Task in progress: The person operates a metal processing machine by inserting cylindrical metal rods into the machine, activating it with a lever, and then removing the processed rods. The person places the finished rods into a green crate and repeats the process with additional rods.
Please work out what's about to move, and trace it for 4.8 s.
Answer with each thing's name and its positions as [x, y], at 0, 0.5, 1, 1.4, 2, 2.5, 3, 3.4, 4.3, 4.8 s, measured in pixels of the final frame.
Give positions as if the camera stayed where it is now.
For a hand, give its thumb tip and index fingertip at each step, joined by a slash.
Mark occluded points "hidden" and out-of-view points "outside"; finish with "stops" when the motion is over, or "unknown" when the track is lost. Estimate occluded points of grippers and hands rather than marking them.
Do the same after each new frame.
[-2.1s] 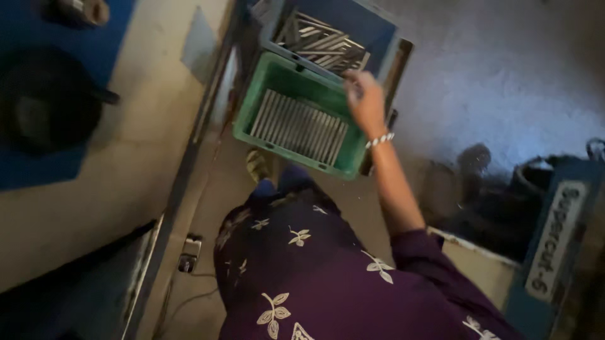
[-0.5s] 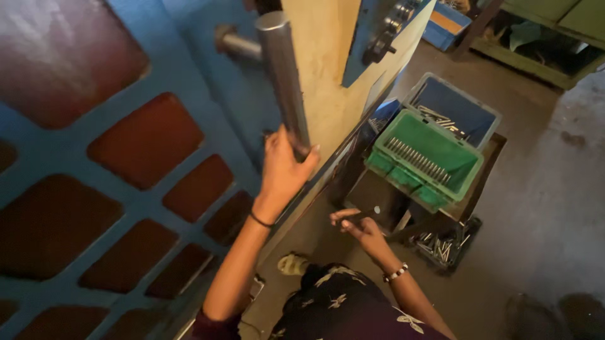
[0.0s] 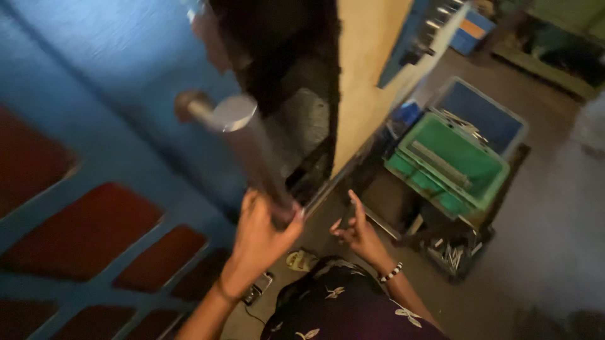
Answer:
plain steel rod: [344, 217] [288, 216] [121, 195] [105, 201] [116, 182] [101, 204] [84, 190] hidden hidden hidden
machined steel rod: hidden hidden [75, 193] [75, 198] [108, 179] [81, 190] [93, 170] [94, 170] [185, 199] [362, 117]
blue sliding machine door with steel handle: [123, 189] outside outside outside outside outside outside outside outside outside
left hand: [299, 215]/[280, 212] outside outside outside outside outside outside outside outside outside
right hand: [338, 234]/[352, 193] [286, 214]/[275, 188] [101, 186]/[97, 201] [90, 184]/[77, 188] [104, 150]/[87, 177] [68, 182]/[74, 199] [81, 171]/[71, 174] [71, 174]/[71, 172] [174, 194]/[186, 202] [363, 113]/[350, 120]

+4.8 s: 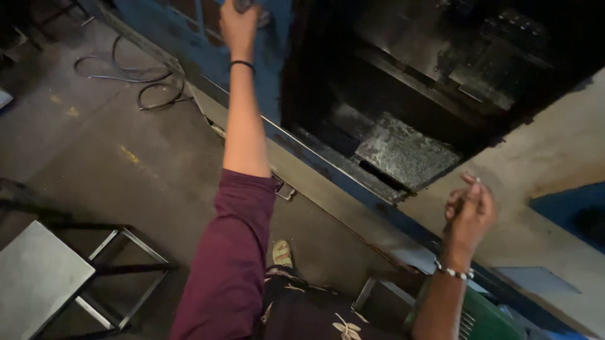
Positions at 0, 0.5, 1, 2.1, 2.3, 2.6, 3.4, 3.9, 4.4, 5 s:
machined steel rod: [471, 183] [544, 269] outside outside outside outside outside outside outside outside
blue sliding machine door with steel handle: [203, 42] [268, 69] [324, 84] hidden hidden hidden hidden hidden hidden hidden
left hand: outside [361, 73]/[336, 55] [384, 126]/[369, 95] outside outside outside outside outside outside outside
right hand: [476, 182]/[463, 178] [543, 267]/[534, 257] outside outside outside outside outside outside outside outside

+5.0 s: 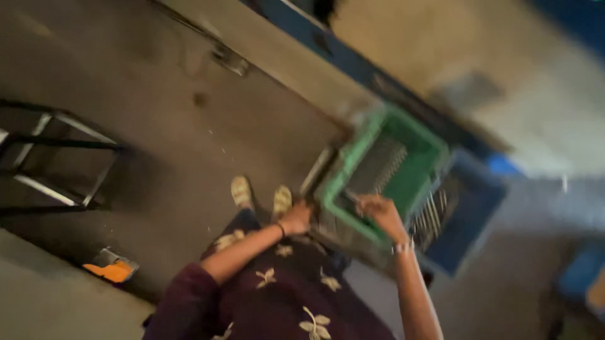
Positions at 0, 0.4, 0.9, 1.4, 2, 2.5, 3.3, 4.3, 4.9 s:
left hand: [320, 221]/[319, 206] [240, 188]/[239, 182] [142, 242]/[144, 245] outside outside outside outside outside unknown
right hand: [360, 202]/[356, 197] [353, 187]/[361, 186] [258, 124]/[266, 120] [35, 220]/[29, 203] outside outside outside outside outside

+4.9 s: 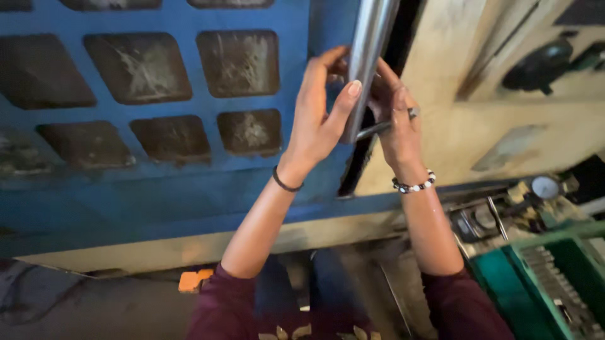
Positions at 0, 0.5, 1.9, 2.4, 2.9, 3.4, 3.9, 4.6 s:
shiny steel rod: [386, 125] [383, 104] [353, 121] stops
left hand: [364, 82]/[346, 46] [388, 47]/[378, 23] [362, 69]/[352, 49] stops
right hand: [405, 95]/[377, 72] [373, 86]/[361, 72] [345, 106]/[319, 103] [337, 107]/[317, 107] [338, 106]/[316, 99] [341, 106]/[318, 98] [343, 109]/[320, 106] [342, 109]/[317, 94]

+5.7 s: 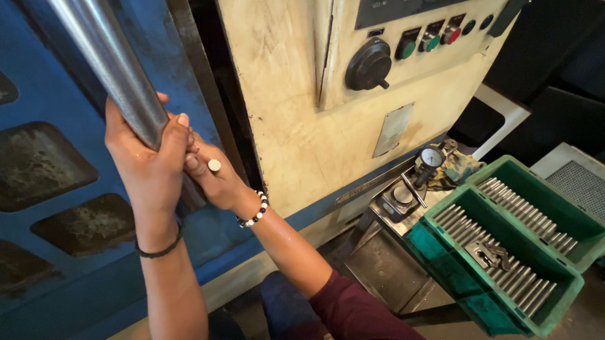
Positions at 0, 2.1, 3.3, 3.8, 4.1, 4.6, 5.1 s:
shiny steel rod: [214, 166] hidden [247, 151] [225, 144] [222, 134] [215, 133] [211, 140]
right hand: [188, 160]/[166, 150] [263, 110]/[262, 88] [235, 144]/[216, 146] [206, 129]/[180, 126] [201, 119]/[176, 114] [195, 120]/[171, 102] [191, 126]/[162, 119]

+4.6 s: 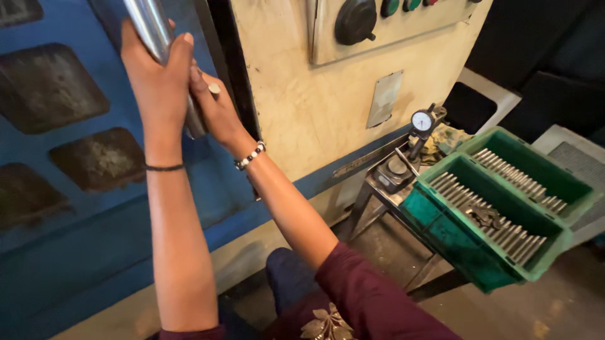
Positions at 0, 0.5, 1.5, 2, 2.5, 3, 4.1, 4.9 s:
left hand: [183, 41]/[164, 26] [182, 46]/[164, 31] [181, 48]/[163, 34] [180, 46]/[162, 31] [183, 47]/[158, 28] [181, 51]/[152, 26] [176, 55]/[146, 21] [174, 56]/[141, 15]
right hand: [196, 72]/[172, 60] [191, 78]/[164, 74] [194, 80]/[168, 76] [191, 81]/[166, 82] [192, 82]/[167, 80] [190, 83]/[165, 81] stops

